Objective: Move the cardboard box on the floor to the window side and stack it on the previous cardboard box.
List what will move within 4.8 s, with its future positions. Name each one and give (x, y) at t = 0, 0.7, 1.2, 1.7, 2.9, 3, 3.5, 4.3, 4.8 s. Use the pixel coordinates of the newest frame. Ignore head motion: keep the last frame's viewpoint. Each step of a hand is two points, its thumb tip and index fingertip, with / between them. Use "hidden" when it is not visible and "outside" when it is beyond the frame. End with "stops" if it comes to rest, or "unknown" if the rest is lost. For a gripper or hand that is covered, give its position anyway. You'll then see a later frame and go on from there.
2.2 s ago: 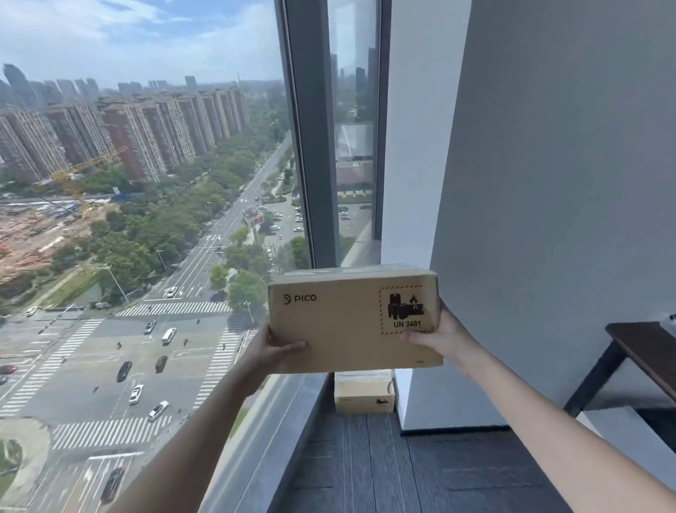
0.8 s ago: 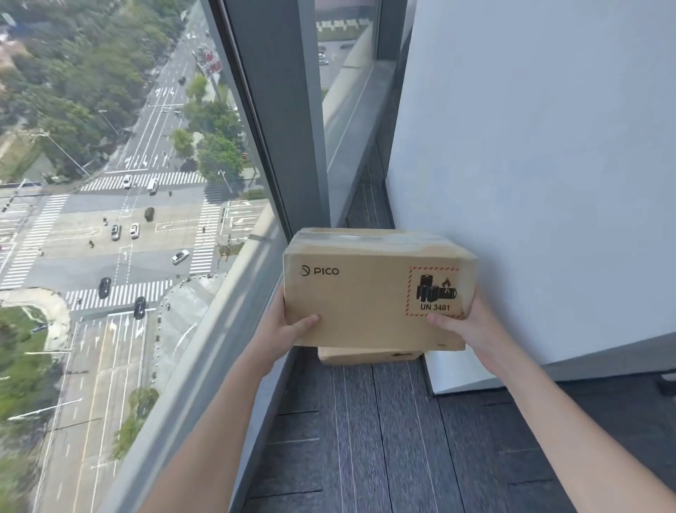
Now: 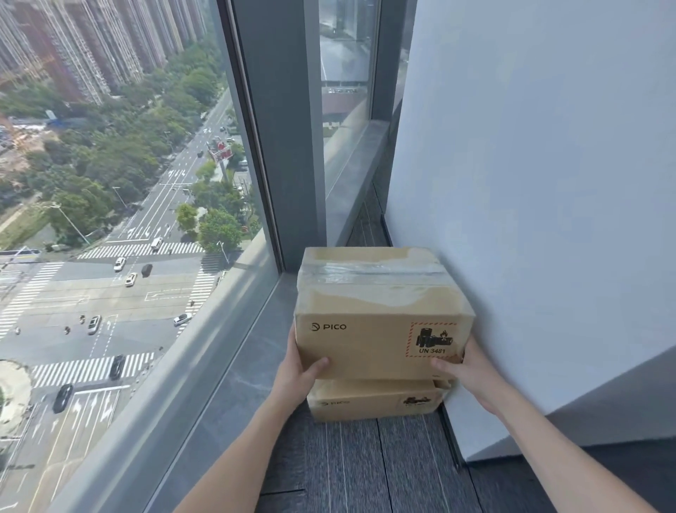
left hand: (329, 362)/(302, 326) (334, 386)/(318, 365) (332, 391)/(314, 368) (319, 426)/(301, 412) unknown
right hand: (429, 368)/(441, 332) (426, 384)/(430, 365) (426, 389)/(427, 368) (444, 411)/(458, 398) unknown

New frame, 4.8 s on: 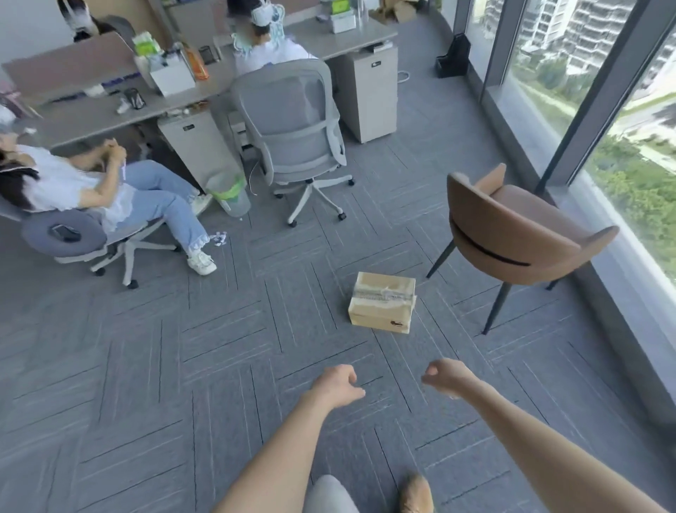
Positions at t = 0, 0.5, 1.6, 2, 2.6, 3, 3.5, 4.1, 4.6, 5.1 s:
PICO cardboard box with crinkled tape and torn seam: (382, 303) (382, 303) (382, 303) (384, 300) (381, 296) (376, 278) (399, 173) outside hidden hidden
left hand: (363, 392)/(354, 383) (356, 300)/(353, 299) (361, 328)/(352, 320) (362, 322)/(356, 314) (362, 310)/(357, 305) (355, 290)/(351, 282) (352, 179)/(356, 172) (629, 241)/(661, 203) unknown
right hand: (428, 378)/(434, 382) (401, 304)/(403, 308) (397, 333)/(406, 328) (390, 325)/(405, 319) (392, 314)/(396, 309) (389, 293)/(395, 288) (413, 194)/(432, 184) outside unknown

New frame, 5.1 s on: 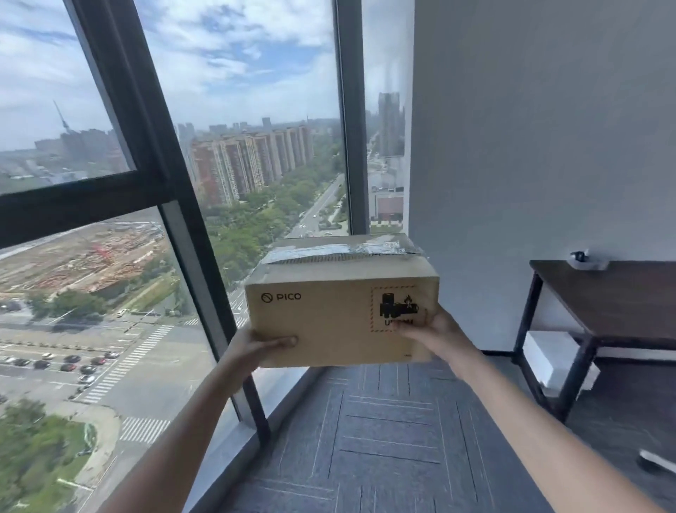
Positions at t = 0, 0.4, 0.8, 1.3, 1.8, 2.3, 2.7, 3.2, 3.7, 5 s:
PICO cardboard box with crinkled tape and torn seam: (342, 303) (335, 219) (347, 207) (359, 201) (366, 211) (373, 240) (378, 267) (378, 279) (379, 281) (381, 283)
left hand: (297, 348)/(287, 326) (305, 240)/(303, 236) (322, 225)/(321, 222) (339, 213)/(337, 212) (348, 222)/(347, 222) (355, 254)/(354, 252) (362, 279)/(358, 279) (364, 290)/(359, 292) (363, 296)/(360, 295) (362, 296)/(357, 298)
right hand: (388, 325)/(401, 293) (362, 233)/(373, 223) (366, 216)/(373, 209) (373, 207)/(378, 204) (376, 216)/(382, 214) (383, 248)/(384, 246) (386, 277)/(390, 279) (386, 291)/(390, 291) (386, 288)/(392, 298) (386, 292)/(397, 300)

